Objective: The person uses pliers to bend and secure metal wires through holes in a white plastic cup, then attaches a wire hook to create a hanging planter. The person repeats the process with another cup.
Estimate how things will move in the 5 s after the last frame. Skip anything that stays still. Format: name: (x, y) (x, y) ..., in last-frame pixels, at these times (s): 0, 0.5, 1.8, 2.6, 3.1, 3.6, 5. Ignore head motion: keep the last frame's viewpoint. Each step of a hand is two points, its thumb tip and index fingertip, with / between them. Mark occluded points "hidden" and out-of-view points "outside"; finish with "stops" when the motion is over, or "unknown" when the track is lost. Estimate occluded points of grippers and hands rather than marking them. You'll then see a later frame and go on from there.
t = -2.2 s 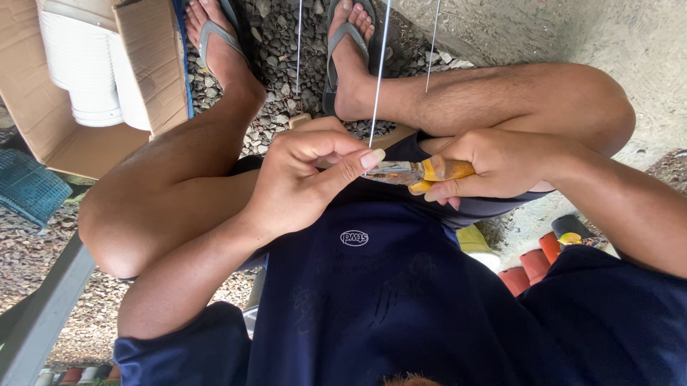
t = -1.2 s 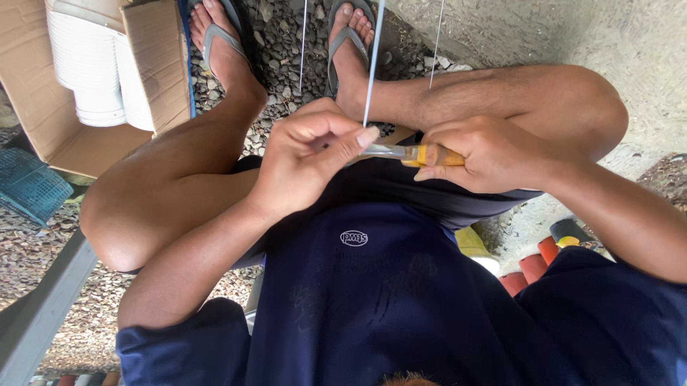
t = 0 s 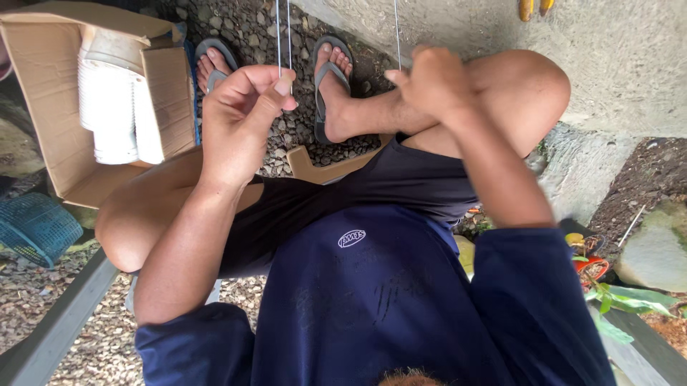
yellow-handled pliers: (536, 7) (536, 7) (536, 7) (536, 7) outside outside (407, 145)
three-pronged wire hanger: (288, 34) (296, 17) (349, 19) (347, 40) (338, 30) (343, 38) (347, 46)
left hand: (284, 83)/(289, 76) (230, 69)/(240, 66) (323, 80)/(333, 73) (357, 114)/(358, 88) (342, 119)/(353, 93) (347, 120)/(355, 95) (348, 121)/(355, 121)
right hand: (391, 76)/(416, 74) (331, 63)/(319, 78) (341, 75)/(341, 74) (371, 70)/(368, 52) (526, 5)/outside outside (412, 156)/(407, 139)

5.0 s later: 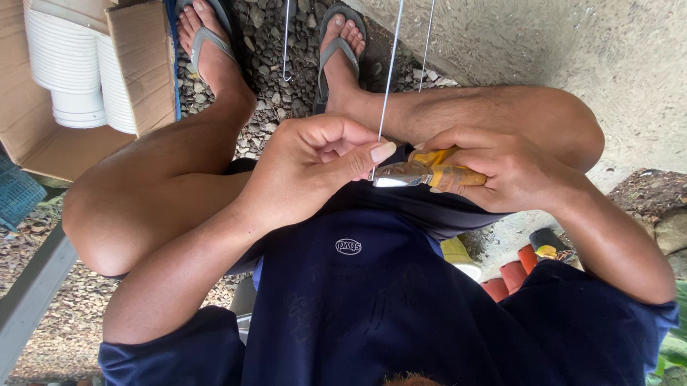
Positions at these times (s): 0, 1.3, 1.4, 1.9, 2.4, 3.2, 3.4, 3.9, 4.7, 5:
yellow-handled pliers: (432, 173) (431, 174) (431, 173) (432, 174) (432, 174) (449, 153) (449, 149) (449, 159) (425, 180) (424, 178)
left hand: (379, 155)/(384, 150) (383, 156)/(385, 150) (383, 156)/(385, 151) (382, 152)/(383, 150) (386, 154)/(384, 157) (378, 151)/(384, 142) (375, 149)/(383, 138) (376, 156)/(381, 154) (378, 165)/(383, 164) (370, 173)/(373, 170)
right hand: (436, 187)/(432, 165) (435, 191)/(440, 175) (435, 191)/(441, 176) (438, 189)/(441, 154) (440, 185)/(442, 158) (494, 116)/(491, 106) (490, 113)/(496, 129) (451, 188)/(459, 175) (434, 205)/(417, 196) (428, 202)/(426, 196)

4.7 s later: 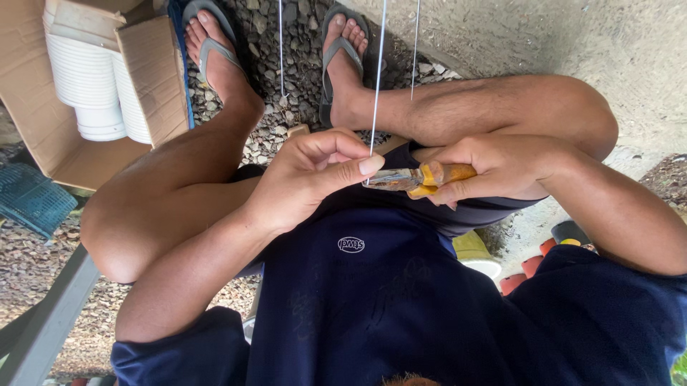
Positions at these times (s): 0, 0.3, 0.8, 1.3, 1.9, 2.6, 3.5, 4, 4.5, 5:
yellow-handled pliers: (423, 178) (422, 177) (419, 177) (419, 176) (420, 174) (418, 169) outside outside stops
three-pronged wire hanger: (380, 64) (365, 63) (369, 66) (371, 67) (379, 68) (374, 70) (332, 15) outside outside outside
left hand: (369, 165)/(375, 164) (362, 174)/(367, 171) (361, 173)/(367, 173) (361, 173)/(366, 174) (363, 171)/(367, 169) (363, 163)/(365, 160) (326, 158)/(327, 144) (216, 113)/(226, 103) (171, 107)/(187, 96) (180, 100)/(193, 89)
right hand: (435, 204)/(418, 194) (428, 201)/(427, 195) (425, 202)/(436, 198) (429, 199)/(435, 198) (423, 198)/(430, 193) (424, 179)/(430, 168) outside (350, 59)/(356, 49) (292, 47)/(264, 74) (294, 31)/(271, 54)

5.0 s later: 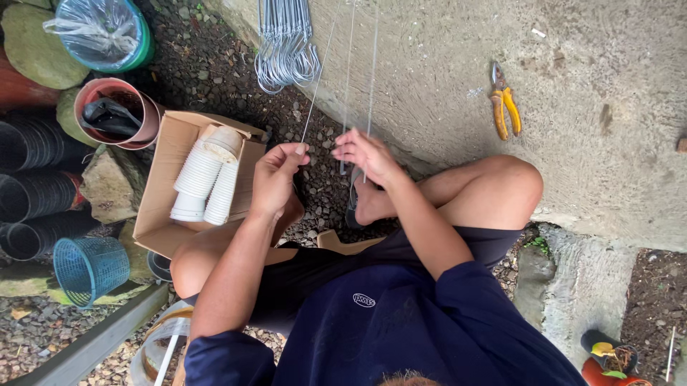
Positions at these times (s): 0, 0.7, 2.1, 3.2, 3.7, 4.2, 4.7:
yellow-handled pliers: (502, 102) (502, 102) (502, 102) (528, 101) (456, 153) (432, 176) (431, 177)
three-pronged wire hanger: (349, 59) (385, 80) (365, 83) (383, 110) (389, 115) (392, 118) (394, 121)
left hand: (301, 151)/(306, 148) (323, 145)/(325, 147) (352, 123)/(366, 132) (386, 154)/(393, 148) (392, 161)/(398, 159) (394, 162)/(400, 162) (395, 164)/(400, 165)
right hand: (357, 129)/(342, 140) (386, 122)/(394, 128) (364, 132)/(355, 142) (524, 109)/(541, 106) (464, 178)/(461, 171) (443, 202)/(431, 188) (442, 201)/(433, 188)

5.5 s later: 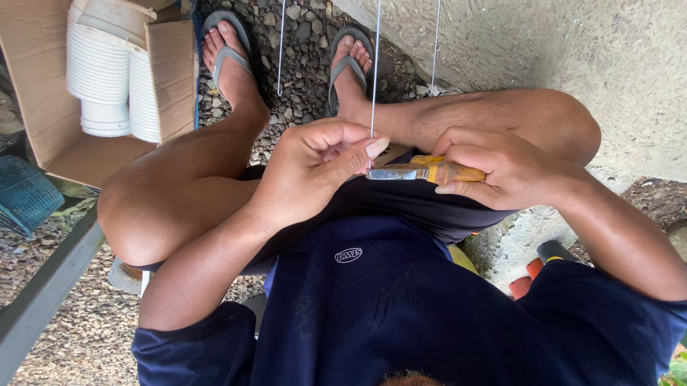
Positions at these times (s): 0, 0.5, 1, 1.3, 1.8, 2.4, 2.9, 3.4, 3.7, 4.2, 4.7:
yellow-handled pliers: (429, 172) (428, 169) (430, 168) (427, 169) (433, 156) (437, 143) (438, 125) (422, 164) stops
three-pronged wire hanger: (377, 60) (376, 59) (377, 58) (379, 58) (373, 59) (369, 56) (365, 51) (370, 48) (371, 49) (372, 47) (369, 54)
left hand: (374, 150)/(382, 145) (374, 147)/(380, 142) (375, 146)/(381, 141) (376, 143)/(378, 142) (374, 141)/(380, 141) (369, 141)/(379, 136) (367, 135)/(376, 135) (366, 137)/(378, 135) (367, 139)/(379, 137) (370, 148)/(376, 150) (368, 155)/(370, 154)
right hand: (439, 195)/(442, 176) (439, 194)/(441, 175) (439, 189)/(434, 151) (436, 179)/(433, 159) (437, 157)/(460, 128) (472, 106)/(479, 104) (455, 130)/(465, 118) (438, 185)/(434, 191) (440, 190)/(433, 192) (431, 187)/(452, 191) (427, 186)/(447, 190)

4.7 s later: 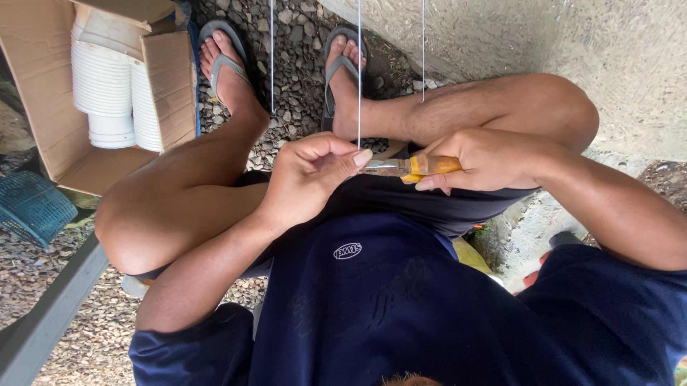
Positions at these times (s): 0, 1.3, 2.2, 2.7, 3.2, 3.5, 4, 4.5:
yellow-handled pliers: (413, 167) outside outside stops
three-pronged wire hanger: (359, 60) outside outside outside outside outside outside (259, 45)
white plastic cup: (112, 131) (112, 131) (112, 131) (112, 131) (121, 144) (96, 167) outside (246, 163)
left hand: (362, 159)/(364, 158) (354, 164)/(360, 146) (310, 233)/(274, 171) (45, 156)/(51, 151) (124, 151)/(116, 154) (95, 171)/(82, 172) outside (233, 165)/(230, 157)
right hand: (423, 188)/(443, 191) outside (357, 100)/(353, 97) (349, 113)/(347, 109) (335, 116)/(332, 111) (336, 111)/(334, 106) (322, 106)/(319, 98) (279, 128)/(281, 118)

